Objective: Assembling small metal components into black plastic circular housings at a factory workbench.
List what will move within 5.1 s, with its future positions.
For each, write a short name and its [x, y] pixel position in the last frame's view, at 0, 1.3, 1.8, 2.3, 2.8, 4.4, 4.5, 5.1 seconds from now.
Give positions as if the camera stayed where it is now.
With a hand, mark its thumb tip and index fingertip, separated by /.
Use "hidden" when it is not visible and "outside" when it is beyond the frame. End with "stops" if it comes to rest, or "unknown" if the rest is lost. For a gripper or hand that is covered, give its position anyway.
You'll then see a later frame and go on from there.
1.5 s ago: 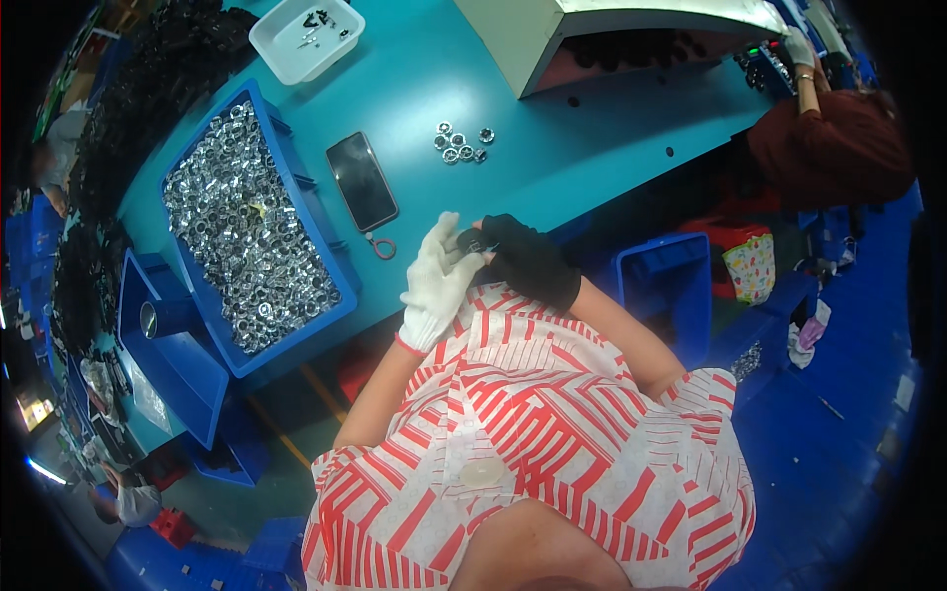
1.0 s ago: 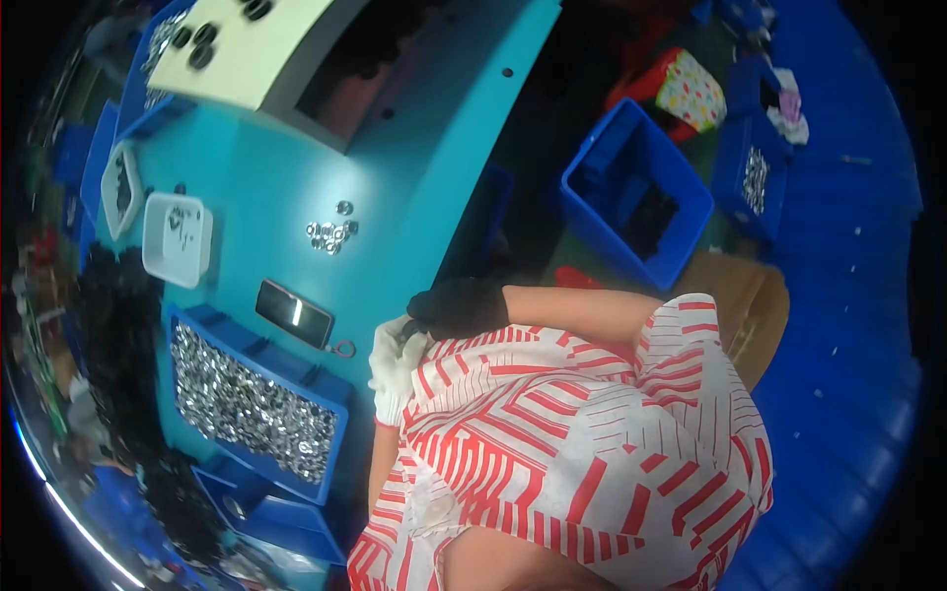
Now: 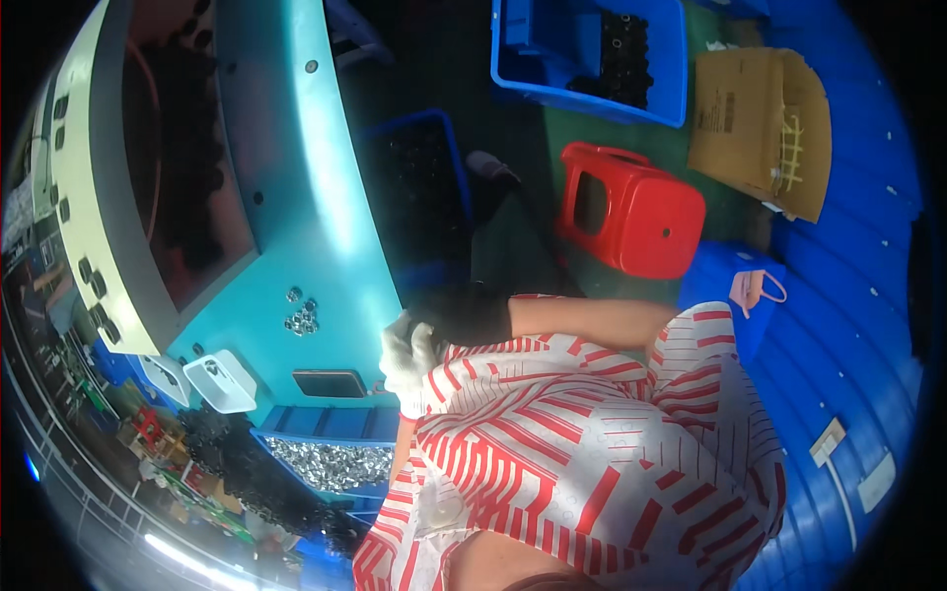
black ring housing with chrome insert: hidden [368, 368] [383, 377] [385, 372] [387, 367] [393, 357] stops
left hand: [424, 326]/[409, 316] [376, 383]/[353, 350] [386, 391]/[370, 361] [380, 384]/[371, 361] [383, 377]/[376, 358] [396, 363]/[386, 344] stops
right hand: [422, 332]/[422, 332] [389, 365]/[361, 362] [399, 372]/[366, 373] [372, 369]/[369, 357] [414, 366]/[381, 361] [415, 356]/[386, 351] stops

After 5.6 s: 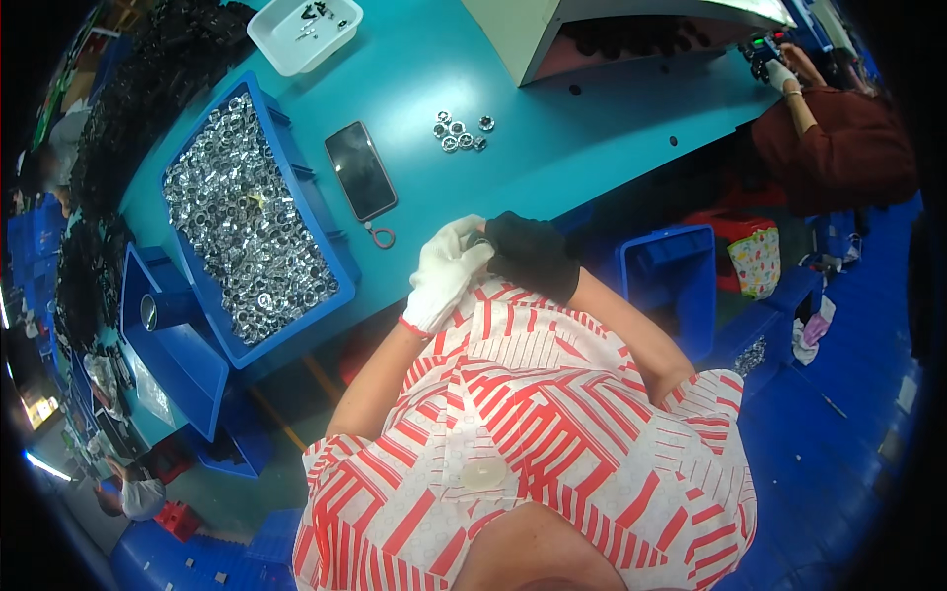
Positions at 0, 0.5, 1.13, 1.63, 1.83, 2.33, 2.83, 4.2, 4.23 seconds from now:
black ring housing with chrome insert: [479, 238] [487, 241] [489, 234] [512, 238] [547, 242] hidden hidden hidden hidden
left hand: [488, 247]/[484, 225] [486, 249]/[485, 224] [469, 234]/[474, 223] [494, 236]/[493, 219] [480, 235]/[479, 224] [467, 248]/[463, 238] [460, 262]/[455, 251] [480, 257]/[475, 250] [482, 258]/[478, 250]
right hand: [489, 262]/[487, 233] [491, 260]/[492, 224] [496, 243]/[495, 232] [526, 219]/[507, 252] [553, 236]/[539, 254] [577, 212]/[571, 217] [555, 20]/[546, 10] [558, 87]/[553, 64] [557, 91]/[550, 68]

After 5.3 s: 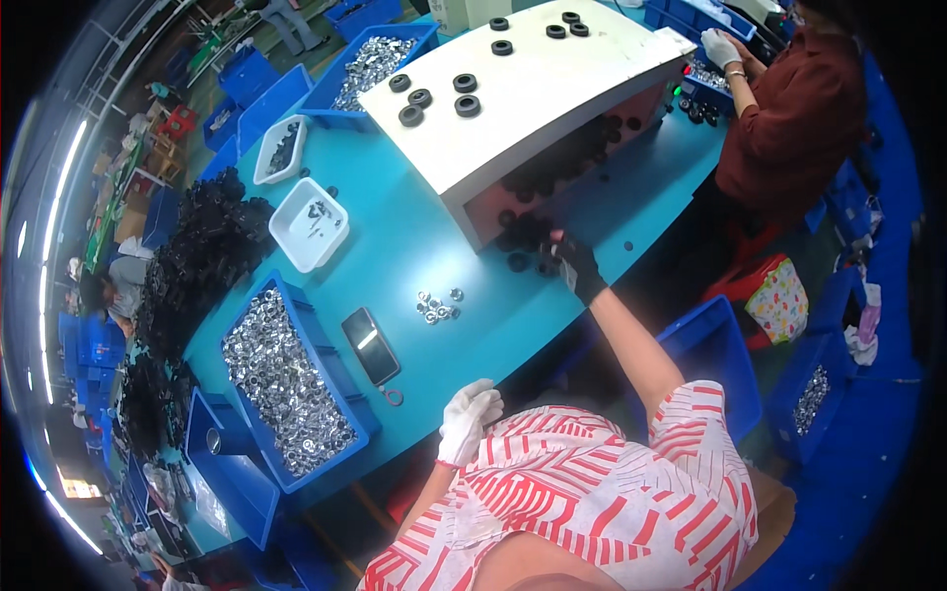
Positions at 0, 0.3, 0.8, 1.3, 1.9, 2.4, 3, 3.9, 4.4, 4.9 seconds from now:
black ring housing: [549, 247] [513, 320] [466, 370] [446, 390] [452, 384] [440, 392] [435, 408] [426, 399] [437, 393] [445, 385]
chrome metal insert: [456, 294] [456, 294] [456, 294] [456, 294] [456, 294] [456, 294] [456, 294] [476, 284] [495, 311] [447, 384]
black ring housing: hidden [555, 259] [555, 259] [578, 213] stops
left hand: [488, 392]/[491, 382] [478, 374]/[481, 365] [458, 374]/[464, 362] [440, 393]/[445, 380] [441, 388]/[454, 374] [439, 396]/[442, 376] [436, 401]/[422, 372] [422, 404]/[429, 388] [436, 399]/[436, 383] [448, 393]/[449, 373]
right hand: [556, 247]/[554, 232] [518, 320]/[512, 306] [569, 275]/[578, 251] [588, 228]/[582, 205] [460, 402]/[442, 371] [449, 406]/[430, 382] [445, 415]/[439, 402] [478, 287]/[477, 278] [497, 318]/[491, 305] [462, 393]/[449, 378]

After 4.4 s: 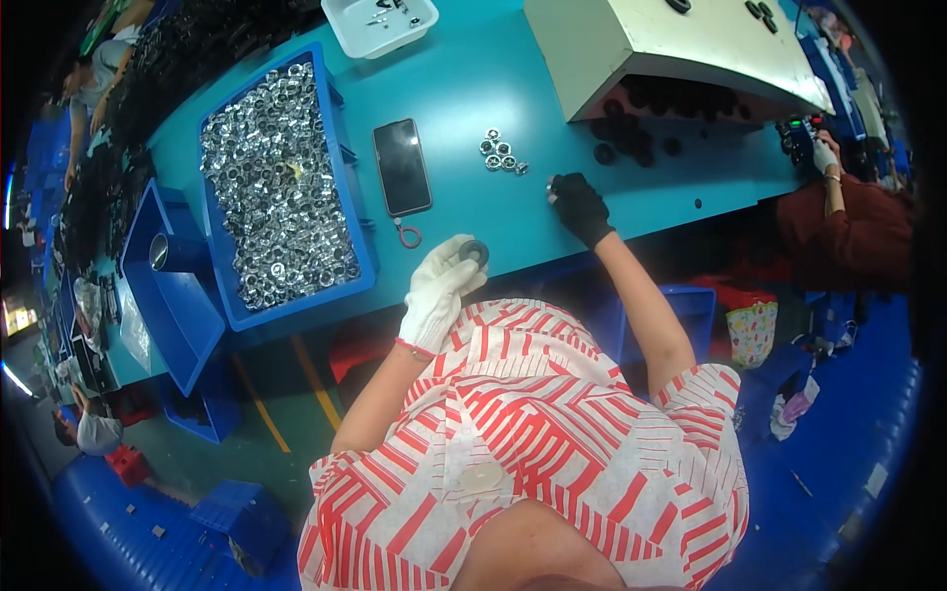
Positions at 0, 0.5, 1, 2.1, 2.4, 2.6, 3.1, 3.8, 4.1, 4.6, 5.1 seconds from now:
black ring housing: [473, 254] [490, 249] [487, 252] [487, 245] [491, 235] hidden hidden hidden [494, 219] [487, 239] [488, 244]
chrome metal insert: [552, 189] [499, 249] [493, 255] hidden hidden hidden hidden hidden [496, 221] [488, 239] hidden
left hand: [474, 261]/[473, 241] [494, 259]/[496, 236] [499, 260]/[484, 225] [495, 251]/[491, 239] [496, 236]/[501, 237] [493, 240]/[490, 231] [498, 248]/[487, 233] [484, 242]/[489, 232] [487, 224]/[496, 212] [485, 241]/[489, 226] [491, 243]/[485, 227]
right hand: [550, 197]/[550, 181] [506, 265]/[503, 242] [495, 270]/[495, 241] [494, 262]/[497, 244] [495, 252]/[500, 237] [491, 253]/[497, 226] [492, 252]/[497, 232] [487, 265]/[490, 245] [502, 235]/[496, 210] [494, 254]/[492, 231] [494, 267]/[497, 245]

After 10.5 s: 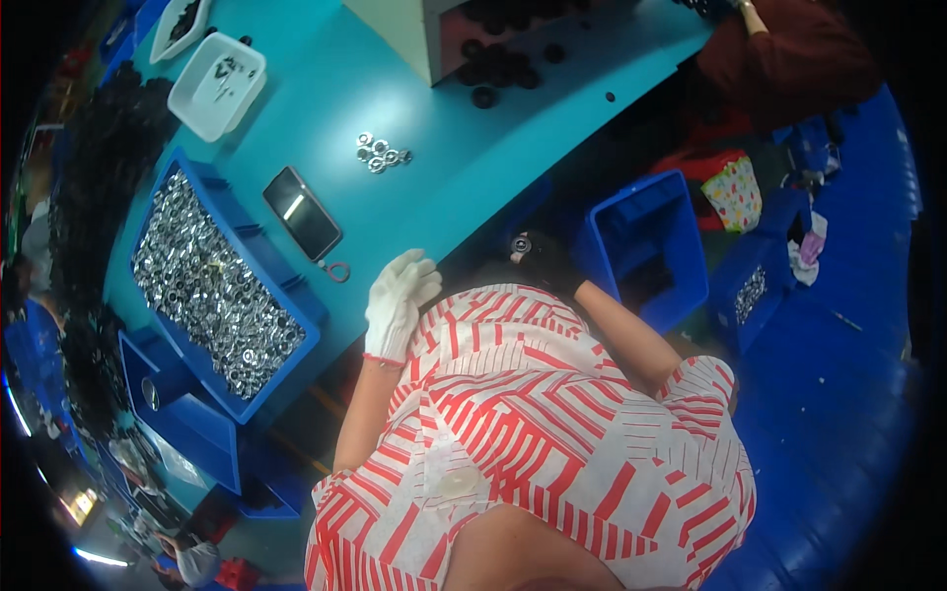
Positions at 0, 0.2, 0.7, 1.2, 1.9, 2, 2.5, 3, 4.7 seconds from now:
black ring housing: [484, 96] [484, 96] [482, 98] [453, 160] [410, 256] [407, 255] [400, 254] [382, 267] [388, 271]
chrome metal insert: [405, 157] [405, 157] [405, 157] [405, 157] [405, 157] [405, 157] [405, 157] [405, 157] [410, 251]
left hand: [416, 263]/[419, 251] [408, 265]/[410, 254] [389, 284]/[394, 271] [397, 265]/[398, 250] [417, 269]/[411, 239] [414, 265]/[409, 238] [397, 262]/[407, 242] [384, 268]/[394, 251] [406, 259]/[404, 239]
right hand: [511, 257]/[515, 237] [512, 243]/[524, 221] [486, 122]/[491, 107] [472, 157]/[460, 160] [434, 230]/[421, 242] [430, 233]/[419, 245] [422, 271]/[411, 234] [419, 213]/[413, 191] [426, 261]/[411, 240]

